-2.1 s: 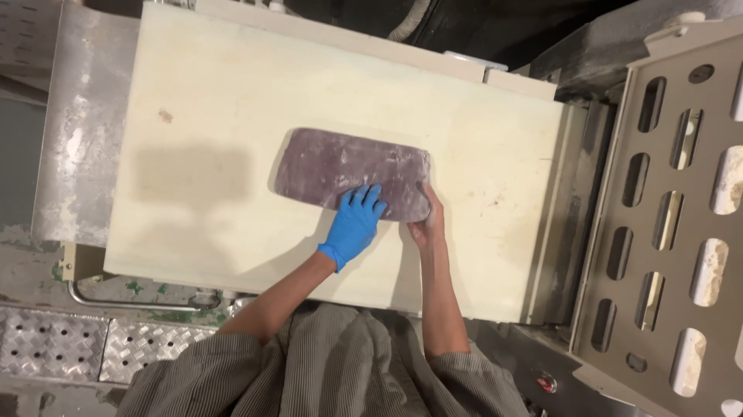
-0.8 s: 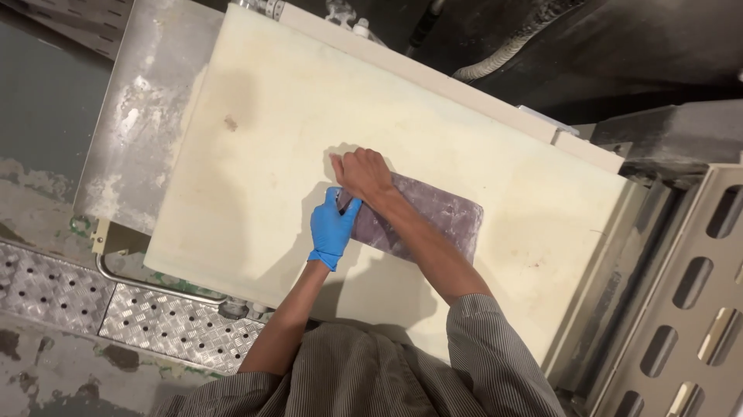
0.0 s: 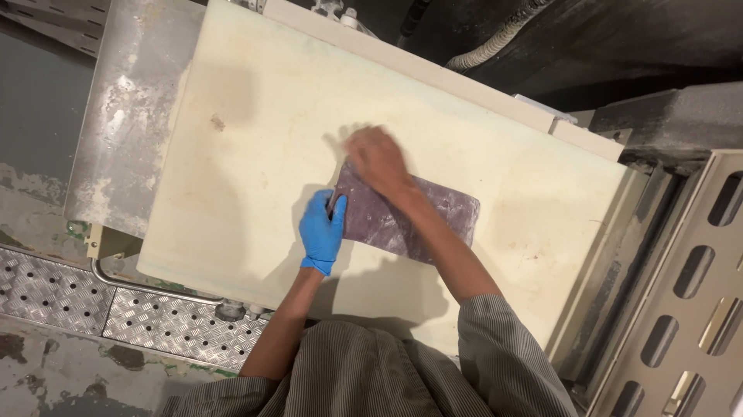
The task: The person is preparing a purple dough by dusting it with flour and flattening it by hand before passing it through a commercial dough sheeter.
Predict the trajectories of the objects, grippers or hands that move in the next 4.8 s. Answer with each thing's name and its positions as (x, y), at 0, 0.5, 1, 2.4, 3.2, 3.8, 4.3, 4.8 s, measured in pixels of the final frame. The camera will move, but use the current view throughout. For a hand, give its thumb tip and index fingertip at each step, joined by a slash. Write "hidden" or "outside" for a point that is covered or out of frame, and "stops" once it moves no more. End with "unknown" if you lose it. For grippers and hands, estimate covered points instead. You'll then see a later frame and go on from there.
purple dough slab: (404, 213) (406, 217) (410, 204) (409, 211) (406, 205) (403, 216) (497, 214) (583, 250)
left hand: (341, 198)/(331, 200) (404, 195)/(406, 165) (441, 219)/(441, 167) (435, 229)/(444, 189) (376, 181)/(358, 164) (379, 208)/(382, 191) (530, 188)/(534, 169) (636, 225)/(638, 192)
right hand: (353, 146)/(361, 153) (440, 196)/(448, 174) (420, 208)/(437, 174) (457, 209)/(486, 187) (450, 218)/(458, 215) (446, 229)/(449, 221) (519, 267)/(511, 256) (583, 304)/(573, 292)

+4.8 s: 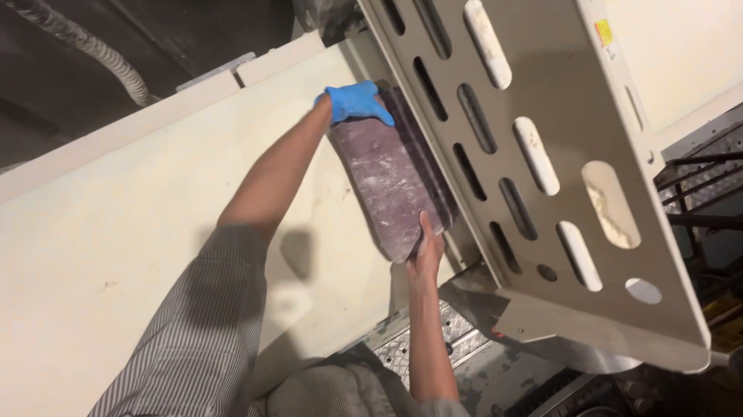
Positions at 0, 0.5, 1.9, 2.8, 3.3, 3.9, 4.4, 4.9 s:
purple dough slab: (392, 176) (390, 173) (357, 185) (357, 185) (370, 179) (334, 173) (339, 201) (330, 215)
beige slotted safety guard: (528, 156) (528, 156) (528, 156) (528, 156) (528, 156) (528, 156) (469, 218) (461, 220)
left hand: (390, 125)/(379, 98) (380, 125)/(366, 98) (350, 261)/(356, 231) (277, 313)/(272, 277) (283, 314)/(275, 283) (418, 199)/(481, 190) (452, 125)/(528, 113) (473, 147)/(511, 131)
right hand: (425, 217)/(422, 210) (413, 221)/(418, 218) (584, 233)/(576, 222) (405, 221)/(398, 213) (312, 161)/(337, 131) (344, 241)/(351, 219) (277, 172)/(293, 149) (351, 211)/(357, 215)

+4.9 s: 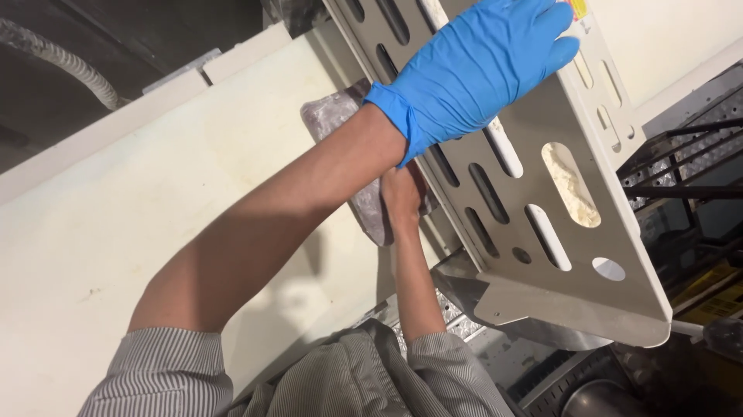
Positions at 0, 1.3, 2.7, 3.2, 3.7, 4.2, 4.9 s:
purple dough slab: (366, 168) (386, 166) hidden hidden hidden (538, 205) (538, 205)
beige slotted safety guard: (505, 151) (518, 139) (361, 178) stops
metal lever with large black ball knob: (722, 336) (722, 336) (722, 336) (722, 336) (607, 332) (518, 330) (555, 344)
thin metal control bar with small black knobs: hidden hidden (477, 312) (477, 312) (508, 263) (535, 223) (514, 244)
left hand: (526, 58)/(569, 35) (497, 56)/(532, 33) (197, 224)/(186, 182) (327, 273)/(320, 228) outside (533, 335)/(529, 343) (516, 314)/(493, 306)
right hand: (388, 161)/(393, 168) (375, 207)/(406, 194) (336, 204)/(330, 184) (387, 245)/(375, 212) (587, 322)/(598, 305) (596, 243)/(602, 219) (569, 232)/(570, 210)

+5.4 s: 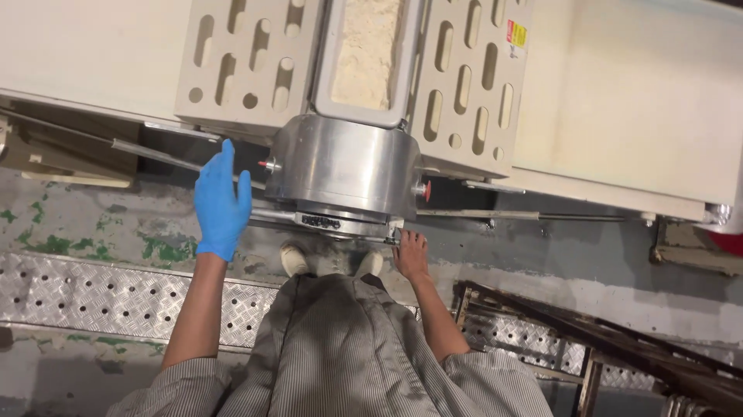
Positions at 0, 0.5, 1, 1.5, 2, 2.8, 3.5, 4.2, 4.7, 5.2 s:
metal lever with large black ball knob: (246, 213) (225, 206) (224, 208) (231, 203) (238, 202) (260, 215) (250, 216) (249, 211) (255, 210) (264, 208)
thin metal control bar with small black knobs: (348, 237) (342, 235) (334, 233) (338, 230) (341, 230) (346, 233) (337, 236) (333, 236) (339, 235) (347, 234)
left hand: (247, 175)/(226, 142) (193, 167)/(230, 162) (172, 161)/(214, 155) (178, 156)/(217, 141) (181, 156)/(223, 138) (203, 169)/(261, 159) (207, 164)/(258, 152) (211, 160)/(257, 150) (210, 158)/(254, 146) (207, 161)/(255, 162)
right hand: (393, 248)/(404, 229) (392, 247)/(400, 230) (398, 253)/(411, 250) (400, 253)/(413, 243) (401, 254)/(413, 243) (392, 247)/(401, 241) (392, 248)/(399, 241) (396, 254)/(406, 247) (400, 258)/(412, 244) (402, 256)/(414, 242)

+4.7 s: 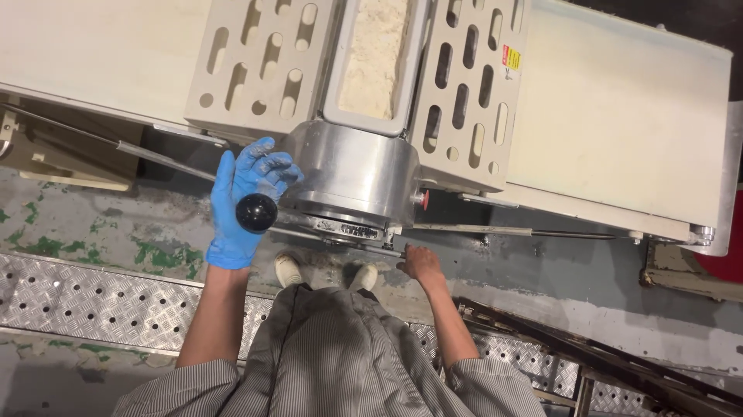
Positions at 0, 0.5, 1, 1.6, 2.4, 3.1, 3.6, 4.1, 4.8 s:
purple dough slab: (462, 81) (462, 81) (462, 81) (462, 81) outside outside outside outside outside
metal lever with large black ball knob: (257, 212) (266, 211) (296, 212) (432, 212) hidden hidden hidden hidden hidden
thin metal control bar with small black knobs: (337, 242) (343, 242) (353, 237) (375, 227) hidden hidden hidden hidden hidden
left hand: (225, 151)/(268, 143) (223, 154)/(269, 157) (217, 172)/(259, 162) outside/(31, 180) (95, 29)/(84, 35) (113, 61)/(117, 74) (104, 39)/(99, 58) outside outside
right hand: (397, 266)/(409, 253) (399, 264)/(411, 251) (401, 259)/(410, 245) (432, 249)/(443, 238) (153, 45)/(171, 70) (174, 67)/(205, 87) (157, 40)/(181, 68) outside/(215, 2) outside/(214, 11)

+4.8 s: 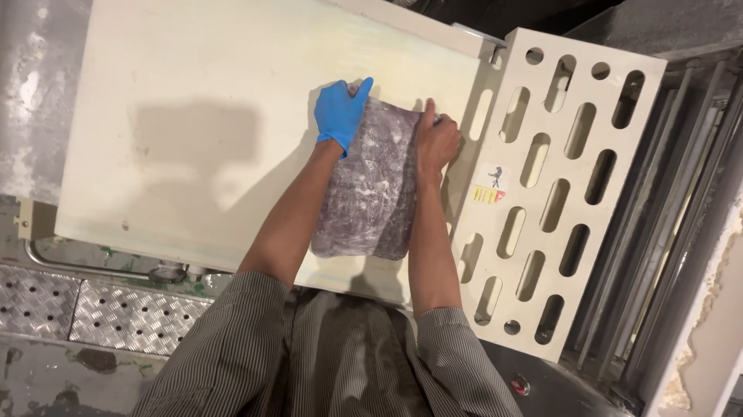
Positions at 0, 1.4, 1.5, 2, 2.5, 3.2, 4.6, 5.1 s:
purple dough slab: (371, 177) (376, 172) (376, 175) (375, 182) (378, 184) (371, 194) (374, 191) (368, 211)
left hand: (367, 83)/(349, 104) (354, 121)/(332, 133) (352, 121)/(331, 135) (373, 178)/(354, 142) (373, 193)/(358, 157) (387, 137)/(381, 102) (371, 189)/(356, 155) (353, 224)/(346, 193)
right hand: (435, 105)/(429, 131) (415, 137)/(418, 165) (419, 138)/(422, 166) (382, 178)/(406, 154) (396, 187)/(418, 163) (390, 142)/(409, 113) (386, 184)/(408, 157) (384, 230)/(405, 204)

